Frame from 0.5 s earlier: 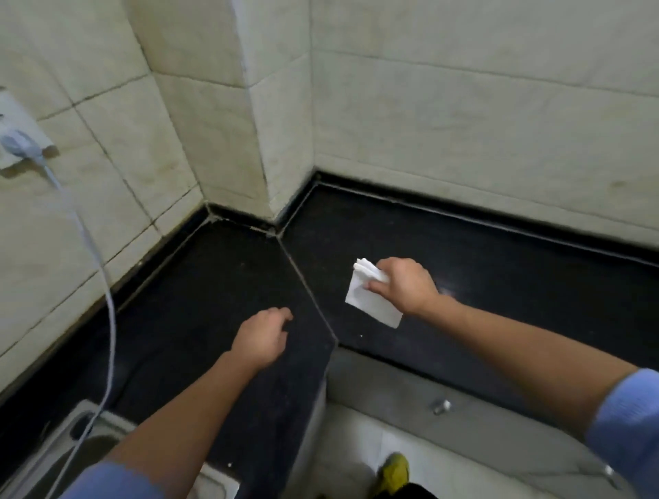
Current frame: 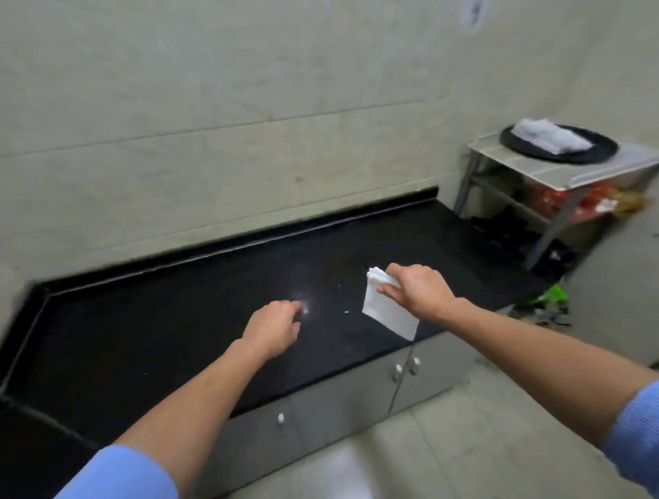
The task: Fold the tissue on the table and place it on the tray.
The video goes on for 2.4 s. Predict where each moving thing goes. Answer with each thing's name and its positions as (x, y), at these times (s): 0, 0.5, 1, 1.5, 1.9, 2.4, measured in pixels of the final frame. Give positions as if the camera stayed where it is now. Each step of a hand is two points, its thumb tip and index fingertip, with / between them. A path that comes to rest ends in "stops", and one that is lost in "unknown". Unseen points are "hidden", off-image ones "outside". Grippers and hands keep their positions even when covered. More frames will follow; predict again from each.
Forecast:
folded white tissue: (389, 306) (589, 287) (649, 224) outside (607, 105) (559, 114)
left hand: (299, 319)/(301, 309) (497, 275)/(495, 269) (565, 199)/(565, 199) (576, 150)/(574, 150) (561, 147)/(557, 145) (553, 147)/(549, 146)
right hand: (379, 286)/(396, 283) (581, 268)/(601, 271) (656, 210)/outside outside (617, 93)/(612, 95) (561, 106)/(561, 108)

